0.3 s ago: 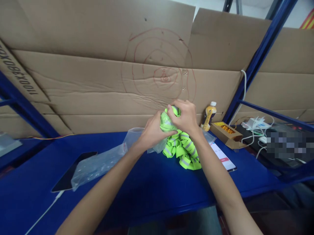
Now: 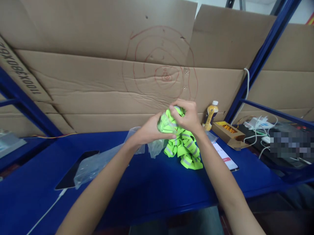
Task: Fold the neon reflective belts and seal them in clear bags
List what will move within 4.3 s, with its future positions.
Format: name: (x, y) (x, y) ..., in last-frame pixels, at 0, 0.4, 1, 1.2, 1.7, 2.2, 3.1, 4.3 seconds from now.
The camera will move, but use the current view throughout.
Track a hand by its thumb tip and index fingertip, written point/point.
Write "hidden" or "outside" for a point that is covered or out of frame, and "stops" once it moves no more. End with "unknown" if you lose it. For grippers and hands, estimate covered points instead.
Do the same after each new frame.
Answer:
clear zip bag: (156, 144) (157, 144) (164, 149) (162, 142) (164, 137) (162, 142) (165, 138) (164, 121)
left hand: (178, 137)/(174, 117) (177, 135)/(171, 116) (178, 134)/(170, 117) (176, 130)/(168, 112) (170, 127)/(161, 107) (173, 129)/(166, 109) (174, 129)/(167, 107) (171, 127)/(165, 111)
right hand: (170, 107)/(170, 112) (168, 107)/(169, 111) (164, 107)/(167, 117) (165, 117)/(163, 110) (164, 120)/(159, 110) (167, 121)/(166, 116) (169, 123)/(172, 118) (169, 118)/(174, 116)

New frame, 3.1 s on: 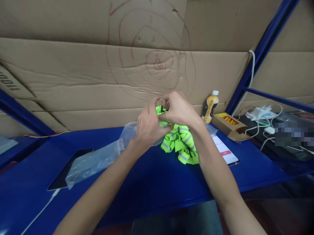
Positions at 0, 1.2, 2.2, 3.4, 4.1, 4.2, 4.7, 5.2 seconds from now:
neon reflective belt: (162, 114) (157, 112) (159, 127) (165, 128) (160, 133) (159, 132) (152, 128) (153, 124)
clear zip bag: (159, 134) (157, 115) (157, 126) (162, 123) (158, 128) (157, 127) (151, 123) (152, 121)
left hand: (170, 124)/(161, 99) (166, 121)/(159, 104) (155, 96)/(167, 107) (178, 124)/(170, 109) (170, 117)/(168, 108) (171, 119)/(169, 111) (150, 97)/(155, 102) (149, 97)/(154, 106)
right hand: (163, 117)/(166, 112) (162, 112)/(167, 109) (158, 122)/(160, 112) (152, 103)/(166, 114) (157, 113)/(168, 119) (158, 116)/(168, 122) (161, 106)/(170, 103) (152, 109)/(161, 106)

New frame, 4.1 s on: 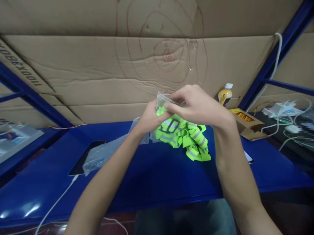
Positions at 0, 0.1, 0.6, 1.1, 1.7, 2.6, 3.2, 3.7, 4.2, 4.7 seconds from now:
left hand: (179, 111)/(176, 102) (180, 113)/(178, 104) (158, 89)/(163, 95) (157, 89)/(162, 99) (162, 95)/(162, 102) (166, 99)/(165, 98) (165, 99)/(160, 100) (161, 94)/(154, 96) (159, 92)/(155, 95) (162, 92)/(158, 94)
right hand: (166, 107)/(176, 113) (167, 110)/(177, 116) (170, 98)/(179, 95) (160, 102)/(170, 99) (154, 101)/(168, 103) (169, 97)/(172, 101) (166, 103)/(170, 105) (167, 100)/(175, 100) (170, 93)/(177, 96) (166, 95)/(175, 98)

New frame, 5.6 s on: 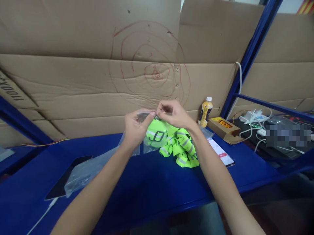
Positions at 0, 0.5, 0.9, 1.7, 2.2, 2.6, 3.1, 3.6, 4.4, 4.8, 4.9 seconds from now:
neon reflective belt: (157, 133) (161, 133) (153, 123) (111, 139) (104, 141) stops
clear zip bag: (156, 130) (160, 131) (151, 121) (111, 137) (104, 139) stops
neon reflective belt: (185, 149) (185, 149) (185, 149) (185, 149) (185, 149) (184, 116) (157, 111) (166, 113) (166, 108) (166, 117) (166, 117)
left hand: (158, 112)/(155, 113) (155, 110)/(157, 112) (162, 114)/(158, 106) (117, 131)/(101, 140) (141, 127)/(136, 123) unknown
right hand: (155, 114)/(162, 115) (155, 112)/(164, 114) (156, 98)/(166, 105) (172, 122)/(174, 121) (180, 126)/(174, 124) (181, 91)/(180, 88) (168, 121)/(172, 109) (189, 85)/(190, 91) (199, 74)/(192, 85) unknown

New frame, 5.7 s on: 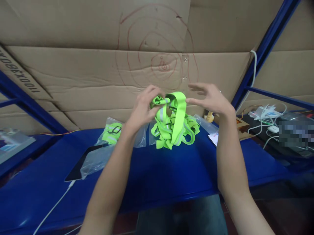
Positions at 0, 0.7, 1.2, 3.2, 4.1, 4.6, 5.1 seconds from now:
neon reflective belt: (173, 113) (178, 113) (174, 117) (175, 126) (169, 130) (176, 126) (178, 124)
left hand: (168, 104)/(165, 101) (175, 108)/(166, 89) (167, 100)/(168, 92) (78, 90)/(92, 96) (67, 84)/(75, 90) (159, 105)/(162, 97) (170, 108)/(173, 83)
right hand: (185, 103)/(186, 90) (182, 96)/(182, 93) (171, 97)/(167, 98) (278, 68)/(258, 83) unknown

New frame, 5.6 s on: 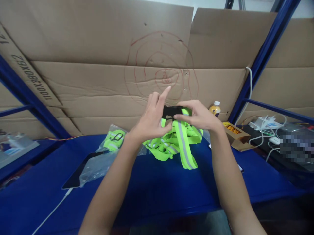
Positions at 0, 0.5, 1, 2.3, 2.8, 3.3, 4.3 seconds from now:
neon reflective belt: (179, 133) (171, 124) (166, 125) (167, 123) (163, 122) (168, 116) (166, 111)
left hand: (177, 122)/(172, 88) (165, 106)/(163, 109) (162, 98)/(163, 115) (162, 97)/(164, 113) (166, 112)/(161, 109) unknown
right hand: (173, 116)/(173, 114) (172, 114)/(164, 101) (180, 105)/(170, 102) (173, 111)/(169, 106) (167, 109)/(171, 101) (177, 110)/(165, 104) (176, 107)/(164, 101)

